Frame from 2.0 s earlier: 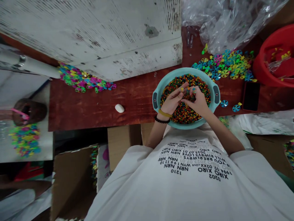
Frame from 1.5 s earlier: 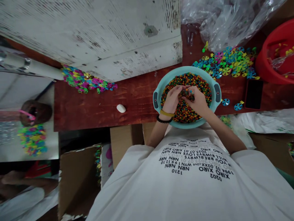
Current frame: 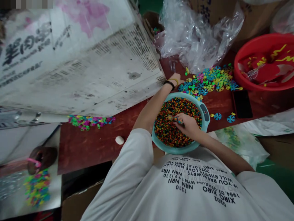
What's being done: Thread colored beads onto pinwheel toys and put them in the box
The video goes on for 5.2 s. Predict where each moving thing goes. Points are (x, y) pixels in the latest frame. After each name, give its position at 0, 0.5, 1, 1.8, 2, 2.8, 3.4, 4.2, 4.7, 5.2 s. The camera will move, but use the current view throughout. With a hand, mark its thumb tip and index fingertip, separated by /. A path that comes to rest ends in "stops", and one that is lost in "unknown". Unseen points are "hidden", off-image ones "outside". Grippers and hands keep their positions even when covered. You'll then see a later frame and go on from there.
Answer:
blue pinwheel toy with green stem: hidden (180, 72) (164, 114) (164, 119) (162, 117) (165, 115) (164, 115) (165, 114) (165, 110) (172, 113)
left hand: (188, 79)/(183, 81) (181, 69)/(184, 67) (171, 118)/(171, 113) (170, 125)/(172, 110) (170, 128)/(161, 103) (167, 121)/(171, 117) (167, 120)/(172, 116) (170, 121)/(170, 112) (169, 117)/(171, 113) (172, 119)/(177, 115)
right hand: (176, 123)/(177, 124) (178, 120)/(179, 120) (175, 122)/(182, 120) (174, 127)/(176, 123) (174, 126)/(177, 122) (175, 125)/(179, 123) (175, 124)/(180, 122) (176, 122)/(180, 120) (174, 122)/(179, 117) (175, 122)/(181, 118)

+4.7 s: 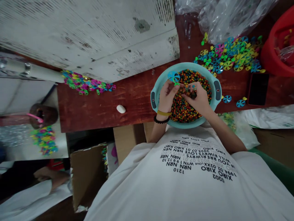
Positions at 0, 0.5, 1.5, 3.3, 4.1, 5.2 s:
blue pinwheel toy with green stem: (174, 78) (183, 81) (170, 93) hidden hidden hidden
handful of colored beads: (192, 93) (193, 93) (190, 97) (183, 101) (192, 97) (192, 96)
left hand: (178, 86)/(179, 84) (182, 87)/(186, 86) (177, 99)/(177, 94) (105, 94)/(106, 96) (185, 59)/(191, 61) (180, 87)/(183, 85)
right hand: (182, 94)/(188, 90) (182, 94)/(189, 91) (178, 104)/(189, 100) (176, 104)/(184, 101) (180, 98)/(191, 98) (182, 96)/(191, 97)

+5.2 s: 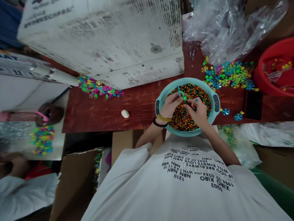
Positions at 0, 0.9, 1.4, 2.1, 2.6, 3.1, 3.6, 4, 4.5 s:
blue pinwheel toy with green stem: (181, 93) (163, 96) (168, 95) (167, 99) (127, 115) (133, 148) hidden hidden hidden
yellow pinwheel toy with green stem: (204, 69) (204, 69) (204, 69) (204, 69) (204, 69) (204, 69) (204, 69) (204, 69) (182, 86)
handful of colored beads: (193, 105) (184, 104) (185, 103) (184, 106) (186, 107) (189, 103) hidden hidden hidden
left hand: (183, 96)/(185, 95) (171, 104)/(175, 102) (169, 101)/(175, 104) (170, 105)/(177, 108) (125, 119)/(135, 115) (114, 133)/(114, 129) unknown
right hand: (184, 105)/(192, 106) (171, 109)/(186, 106) (170, 110)/(186, 107) (171, 113)/(184, 108) (176, 111)/(186, 108) (179, 102)/(186, 104) (183, 100)/(191, 109) (187, 96)/(192, 104) (188, 98)/(183, 95)

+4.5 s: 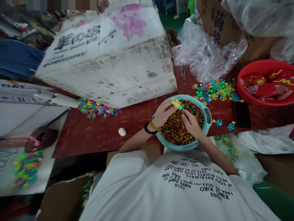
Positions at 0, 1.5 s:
left hand: (179, 107)/(182, 104) (172, 114)/(175, 110)
right hand: (182, 114)/(178, 111) (176, 119)/(174, 115)

